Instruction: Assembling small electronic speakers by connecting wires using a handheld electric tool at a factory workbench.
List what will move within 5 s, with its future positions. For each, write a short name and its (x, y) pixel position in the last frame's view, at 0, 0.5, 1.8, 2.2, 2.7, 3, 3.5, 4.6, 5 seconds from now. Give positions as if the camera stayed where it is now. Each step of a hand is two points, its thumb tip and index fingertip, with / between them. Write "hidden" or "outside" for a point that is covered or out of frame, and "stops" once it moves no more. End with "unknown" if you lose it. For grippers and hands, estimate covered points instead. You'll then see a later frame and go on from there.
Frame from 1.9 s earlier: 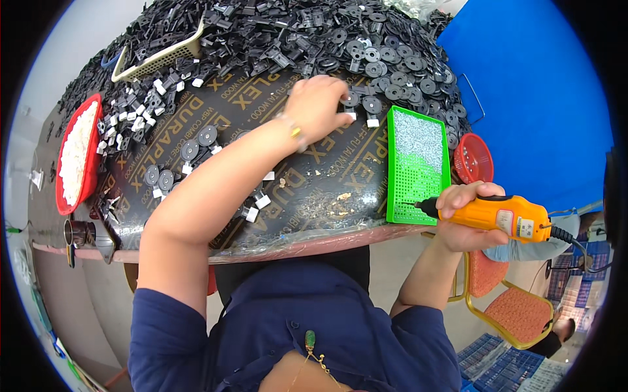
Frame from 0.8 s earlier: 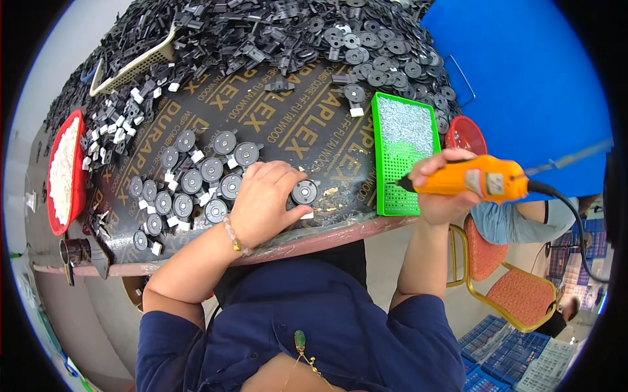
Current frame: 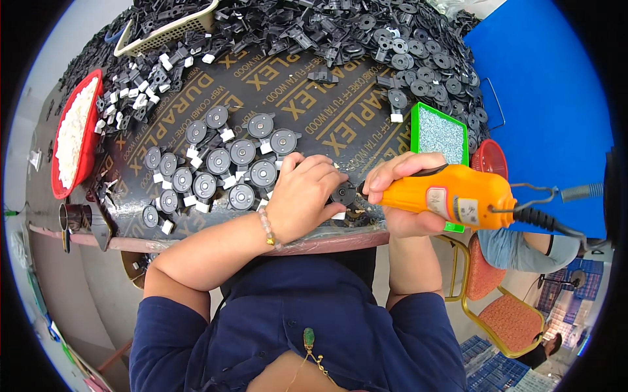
orange electric screwdriver: (444, 195) (463, 211) (463, 219) (463, 218) (463, 218) (459, 217) (443, 195) (489, 199) (492, 226)
left hand: (337, 209)/(345, 180) (346, 206)/(350, 185) (336, 195)/(357, 172) (334, 196)/(359, 172) (337, 194)/(360, 170) (340, 198)/(360, 171) (343, 211)/(345, 180) (345, 211)/(350, 174) (346, 210)/(349, 180)
right hand: (448, 233)/(403, 162) (478, 266)/(438, 178) (475, 277)/(440, 184) (477, 271)/(440, 184) (477, 268)/(442, 183) (472, 269)/(437, 183) (447, 231)/(404, 162) (491, 222)/(472, 170) (495, 279)/(480, 185)

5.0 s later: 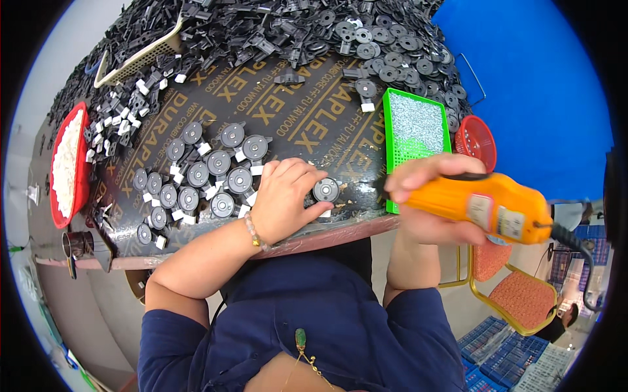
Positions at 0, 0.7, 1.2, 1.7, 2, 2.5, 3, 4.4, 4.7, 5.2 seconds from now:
orange electric screwdriver: (471, 203) (411, 170) (413, 177) (436, 201) (443, 202) (443, 205) (405, 179) (489, 188) (434, 189) (400, 183)
left hand: (327, 206)/(325, 175) (328, 208)/(326, 179) (329, 207)/(328, 177) (320, 193)/(320, 185) (323, 196)/(321, 186) (325, 203)/(325, 186) (330, 207)/(328, 179) (323, 198)/(322, 166) stops
right hand: (483, 260)/(451, 161) (417, 212)/(364, 145) (421, 222)/(368, 150) (452, 260)/(404, 164) (466, 266)/(417, 168) (464, 263)/(417, 171) (400, 215)/(357, 154) (502, 222)/(472, 147) (445, 240)/(390, 159) (396, 226)/(355, 165)

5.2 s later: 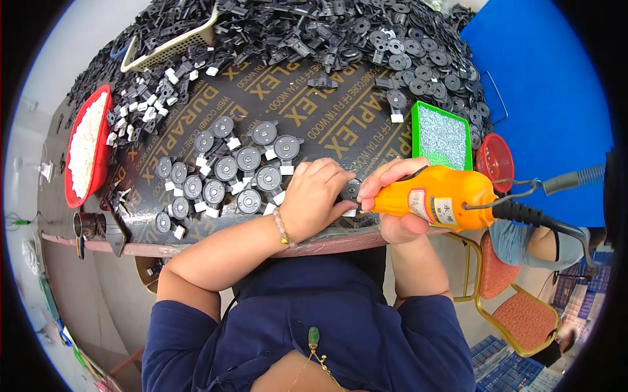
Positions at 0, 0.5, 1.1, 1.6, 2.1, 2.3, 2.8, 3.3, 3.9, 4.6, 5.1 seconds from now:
orange electric screwdriver: (430, 196) (517, 226) (514, 224) (503, 200) (503, 203) (514, 220) (456, 182) (438, 183) (500, 191) (501, 196) (469, 205)
black round speaker part with white connector: (351, 190) (242, 159) (252, 167) stops
black round speaker part with white connector: (396, 99) (396, 99) (380, 124) (356, 184) (353, 188) (352, 188) (352, 189) (353, 189) (354, 189) stops
left hand: (348, 207)/(352, 178) (264, 170)/(257, 128) (387, 156)/(390, 117) (350, 213)/(359, 171) (350, 203)/(353, 172) (350, 203)/(351, 172) (350, 203)/(353, 175) (351, 204)/(353, 177) (351, 205)/(352, 176) (353, 206)/(354, 177) (356, 210)/(356, 176)
right hand: (425, 235)/(388, 174) (533, 268)/(520, 195) (522, 251)/(510, 191) (508, 223)/(489, 172) (509, 228)/(490, 174) (522, 253)/(504, 182) (457, 222)/(415, 147) (428, 215)/(393, 156) (504, 207)/(485, 165) (506, 216)/(487, 169) (471, 253)/(436, 167)

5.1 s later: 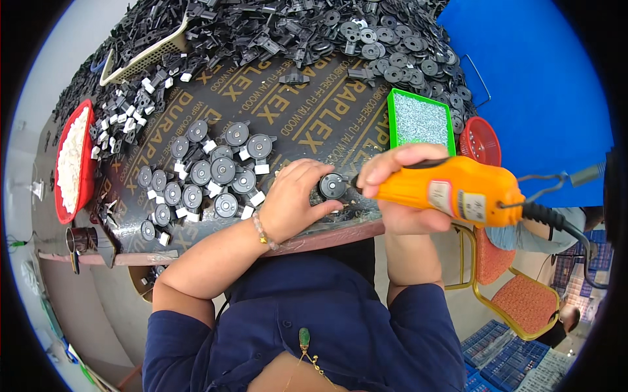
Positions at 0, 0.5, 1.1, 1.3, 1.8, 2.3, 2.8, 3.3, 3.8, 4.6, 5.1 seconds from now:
orange electric screwdriver: (446, 189) (418, 169) (418, 166) (435, 184) (456, 200) (457, 203) (451, 200) (443, 198) (423, 170) stops
left hand: (335, 204)/(331, 169) (335, 201)/(330, 172) (335, 202)/(331, 174) (336, 199)/(333, 170) (326, 188)/(330, 179) (327, 191)/(333, 174) (330, 192)/(338, 171) (326, 191)/(339, 171) (332, 205)/(329, 167) stops
right hand: (453, 241)/(407, 152) (426, 213)/(373, 142) (423, 210)/(370, 140) (448, 240)/(394, 145) (474, 258)/(429, 159) (477, 264)/(434, 167) (471, 257)/(422, 165) (462, 262)/(412, 165) (441, 214)/(389, 140) (437, 213)/(385, 138) (438, 223)/(384, 144)

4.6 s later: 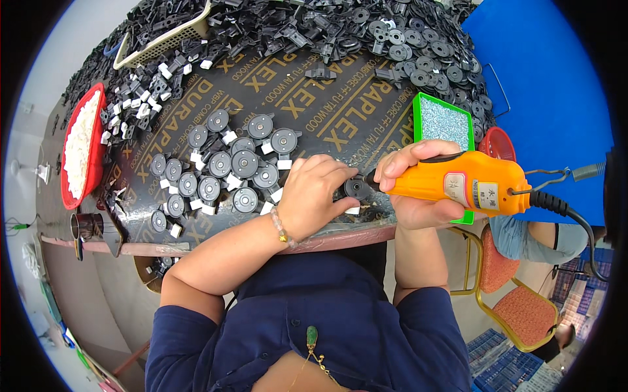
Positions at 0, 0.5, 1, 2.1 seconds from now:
orange electric screwdriver: (454, 181) (456, 184) (467, 207) (495, 182)
right hand: (466, 224)/(420, 145) (467, 234)/(419, 150) (478, 262)/(440, 171) (504, 216)/(461, 139)

